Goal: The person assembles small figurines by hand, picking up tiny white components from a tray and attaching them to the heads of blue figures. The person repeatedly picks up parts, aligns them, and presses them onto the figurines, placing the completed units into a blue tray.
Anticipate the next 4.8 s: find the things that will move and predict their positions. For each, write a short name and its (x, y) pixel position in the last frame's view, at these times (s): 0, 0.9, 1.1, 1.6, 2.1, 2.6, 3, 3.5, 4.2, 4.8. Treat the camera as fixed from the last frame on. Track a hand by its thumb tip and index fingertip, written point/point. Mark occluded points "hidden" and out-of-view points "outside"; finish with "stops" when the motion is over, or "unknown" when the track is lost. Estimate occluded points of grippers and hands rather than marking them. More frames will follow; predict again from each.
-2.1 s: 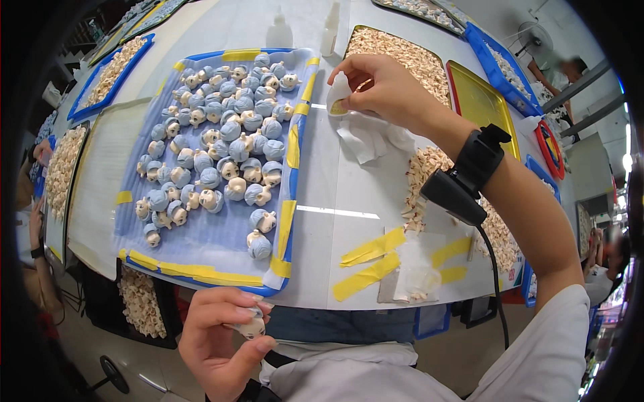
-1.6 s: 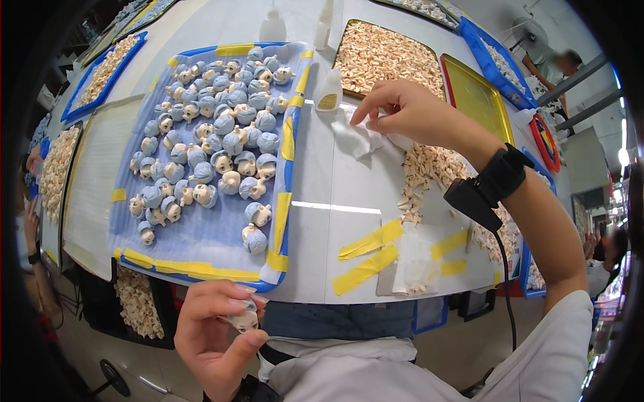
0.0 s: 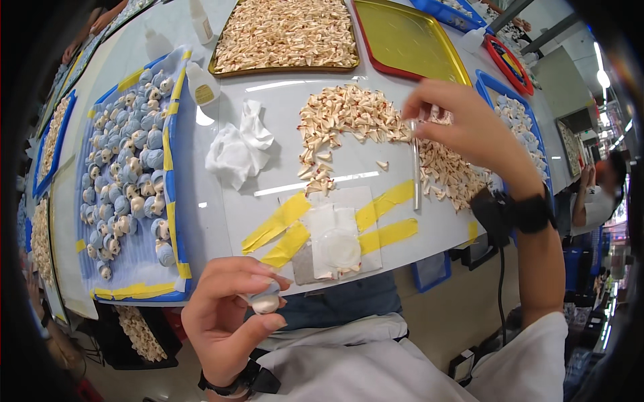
blue-haired figurine head: (264, 297) (281, 310) (285, 314) (281, 314) (291, 308) (312, 321) (320, 312) (532, 185) hidden hidden
blue-haired figurine head: (165, 253) (165, 253) (165, 253) (165, 253) (165, 253) (165, 253) (165, 253) hidden hidden (123, 270)
tiny cream pointed ear piece: hidden hidden (456, 251) (370, 238) (370, 253) (326, 318) (340, 312) hidden hidden hidden
left hand: (283, 321)/(258, 283) (302, 344)/(274, 302) (292, 351)/(272, 311) (296, 346)/(268, 288) (309, 334)/(283, 270) (328, 346)/(301, 284) (336, 333)/(309, 293) (129, 265)/(107, 232) (158, 251)/(152, 220) (115, 273)/(119, 260)
right hand: (423, 133)/(419, 121) (465, 256)/(474, 237) (454, 259)/(466, 248) (392, 238)/(383, 235) (382, 254)/(386, 246) (344, 311)/(345, 314) (352, 331)/(363, 293) (529, 186)/(528, 175) (475, 173)/(475, 164) (507, 172)/(505, 165)

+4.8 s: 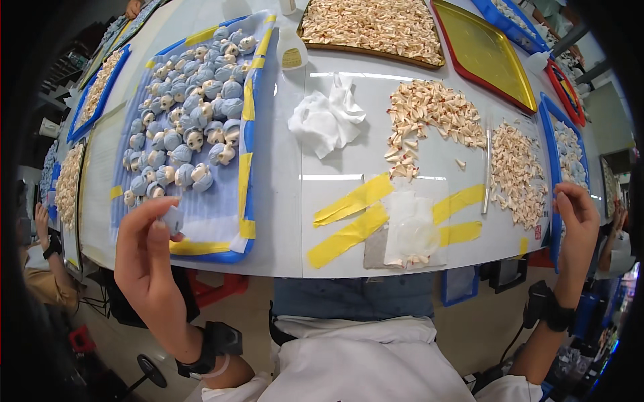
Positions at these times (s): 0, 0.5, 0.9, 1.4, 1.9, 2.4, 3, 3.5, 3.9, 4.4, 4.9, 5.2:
blue-haired figurine head: (169, 219) (326, 283) (356, 268) (350, 266) (359, 273) (388, 289) (399, 301) (347, 271) (344, 269) (354, 278) (347, 280) (352, 290)
tiny cream pointed ear piece: hidden hidden hidden (467, 227) (436, 238) (412, 312) (411, 311) (359, 281) (356, 282) (343, 293) (333, 280) hidden
tiny cream pointed ear piece: hidden hidden hidden hidden hidden hidden hidden hidden hidden (484, 224) (435, 236) (435, 238)
tiny cream pointed ear piece: (461, 164) (461, 164) (461, 164) (461, 164) (461, 164) (461, 164) (461, 164) (461, 164) (468, 177) hidden hidden hidden
left hand: (158, 221)/(165, 209) (338, 310)/(325, 253) (356, 282)/(348, 235) (365, 298)/(341, 241) (383, 325)/(369, 259) (401, 334)/(391, 275) (409, 330)/(395, 289) (372, 317)/(338, 256) (360, 324)/(335, 251) (383, 315)/(348, 243) (376, 315)/(347, 255) (370, 340)/(342, 284)
right hand: (560, 196)/(559, 188) (557, 240)/(557, 229) (518, 225)/(523, 214) (471, 230)/(482, 218) (457, 232)/(456, 222) (415, 295)/(432, 292) (430, 289)/(433, 295) (486, 184)/(488, 168) (476, 172)/(480, 166) (495, 229)/(499, 215) (458, 243)/(457, 236) (454, 246)/(459, 239)

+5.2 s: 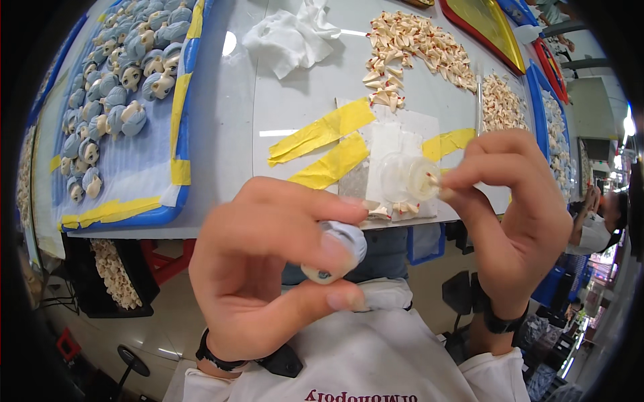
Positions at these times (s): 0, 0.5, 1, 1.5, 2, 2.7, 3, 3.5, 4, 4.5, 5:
blue-haired figurine head: (333, 252) (358, 270) (363, 284) (426, 251) (565, 178) hidden hidden hidden hidden hidden hidden
blue-haired figurine head: hidden hidden hidden hidden hidden hidden (109, 142) (275, 254) (311, 249) (369, 247) (400, 285)
tiny cream pointed ear piece: (434, 180) (410, 279) (380, 283) hidden hidden hidden hidden hidden hidden hidden hidden
tiny cream pointed ear piece: hidden hidden hidden hidden hidden hidden hidden hidden (447, 181) (464, 237) (419, 294)
left hand: (359, 322)/(314, 243) (379, 341)/(335, 229) (371, 329)/(334, 240) (405, 287)/(407, 253) (96, 142)/(88, 100) (96, 155)/(94, 128) (101, 159)/(93, 134) (269, 293)/(249, 204) (337, 273)/(307, 206) (392, 313)/(356, 211) (396, 313)/(380, 260)
right hand: (457, 192)/(468, 181) (414, 286)/(443, 264) (397, 266)/(416, 276) (421, 288)/(454, 203) (564, 183)/(564, 166) (529, 140)/(534, 134) (558, 150)/(553, 140) (543, 174)/(549, 166) (470, 176)/(476, 158) (453, 233)/(483, 219) (402, 292)/(442, 282)

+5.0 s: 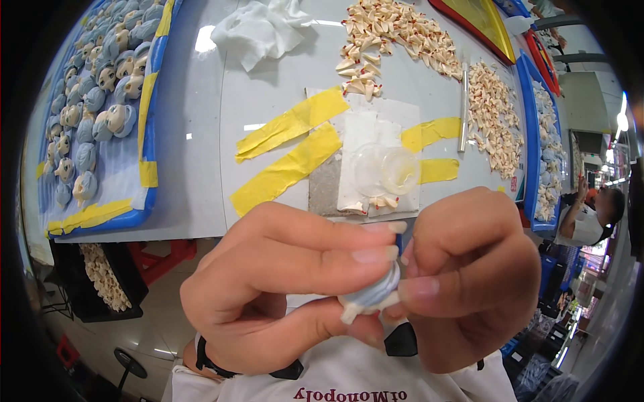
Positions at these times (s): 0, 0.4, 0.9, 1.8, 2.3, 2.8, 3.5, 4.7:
blue-haired figurine head: (370, 288) (296, 253) (271, 236) (313, 274) (316, 256) (337, 273) (569, 174) hidden
tiny cream pointed ear piece: (390, 298) (316, 264) (283, 249) (281, 247) (280, 245) (305, 284) hidden hidden
tiny cream pointed ear piece: hidden hidden (389, 91) (425, 172) (425, 184) (362, 270) hidden hidden
left hand: (368, 317)/(347, 262) (339, 291)/(298, 223) (316, 289)/(262, 201) (338, 327)/(311, 274) (341, 327)/(304, 202) (361, 328)/(307, 226) (92, 174)/(68, 129) (95, 171)/(88, 132)
right hand: (375, 294)/(415, 288) (475, 126)/(484, 101) (409, 81)/(405, 71) (445, 180)/(454, 169) (438, 196)/(453, 184) (374, 269)/(393, 269) (559, 177)/(559, 163) (520, 109)/(522, 105)

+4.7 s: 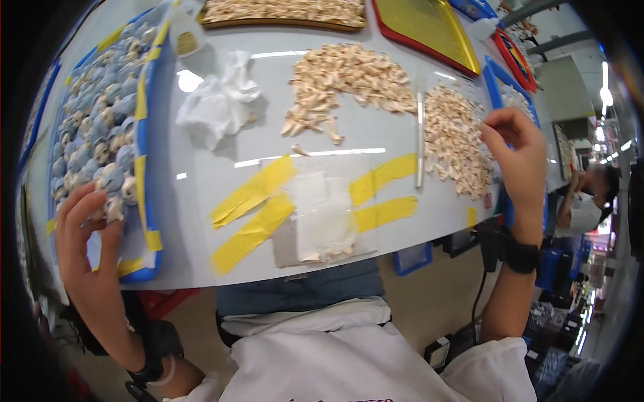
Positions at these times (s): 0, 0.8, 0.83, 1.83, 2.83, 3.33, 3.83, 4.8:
blue-haired figurine head: (109, 206) (259, 301) (266, 298) (313, 308) (294, 322) (248, 301) (255, 303) (224, 299)
tiny cream pointed ear piece: hidden (366, 222) (362, 222) (376, 340) (320, 321) (268, 309) (277, 306) (229, 312)
left hand: (107, 228)/(97, 198) (281, 345)/(250, 285) (290, 345)/(259, 284) (331, 338)/(317, 288) (314, 336)/(280, 298) (283, 334)/(228, 287) (283, 329)/(238, 289) (259, 336)/(212, 270)
right hand: (487, 129)/(490, 125) (392, 218)/(396, 205) (386, 218)/(388, 207) (358, 358)/(395, 328) (371, 281)/(388, 285) (337, 120)/(340, 109) (345, 101)/(338, 91) (490, 176)/(488, 153)

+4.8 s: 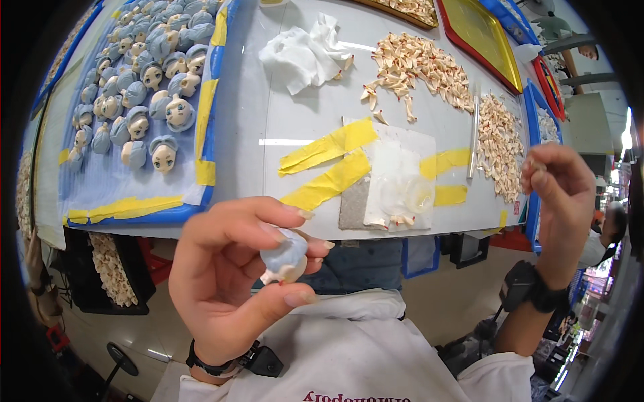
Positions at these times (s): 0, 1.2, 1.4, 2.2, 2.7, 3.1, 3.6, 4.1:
blue-haired figurine head: (284, 255) (367, 276) (372, 279) (466, 242) (555, 214) hidden hidden hidden
blue-haired figurine head: (163, 154) (163, 154) (163, 154) (163, 154) (163, 154) (185, 127) (228, 188) (333, 265)
tiny cream pointed ear piece: (533, 166) (431, 255) (390, 283) hidden hidden hidden hidden hidden
tiny cream pointed ear piece: hidden hidden hidden hidden hidden (505, 180) (542, 181) (521, 167)
left hand: (326, 302)/(270, 221) (397, 331)/(357, 230) (399, 329)/(352, 232) (375, 306)/(349, 257) (124, 181)/(119, 140) (145, 160)/(144, 120) (139, 240)/(141, 171) (336, 294)/(321, 223)
right hand: (534, 171)/(534, 151) (437, 258)/(452, 249) (402, 279)/(419, 276) (485, 250)/(501, 193) (555, 219)/(557, 204) (517, 184)/(516, 172) (546, 183)/(549, 176) (524, 172)/(532, 161)

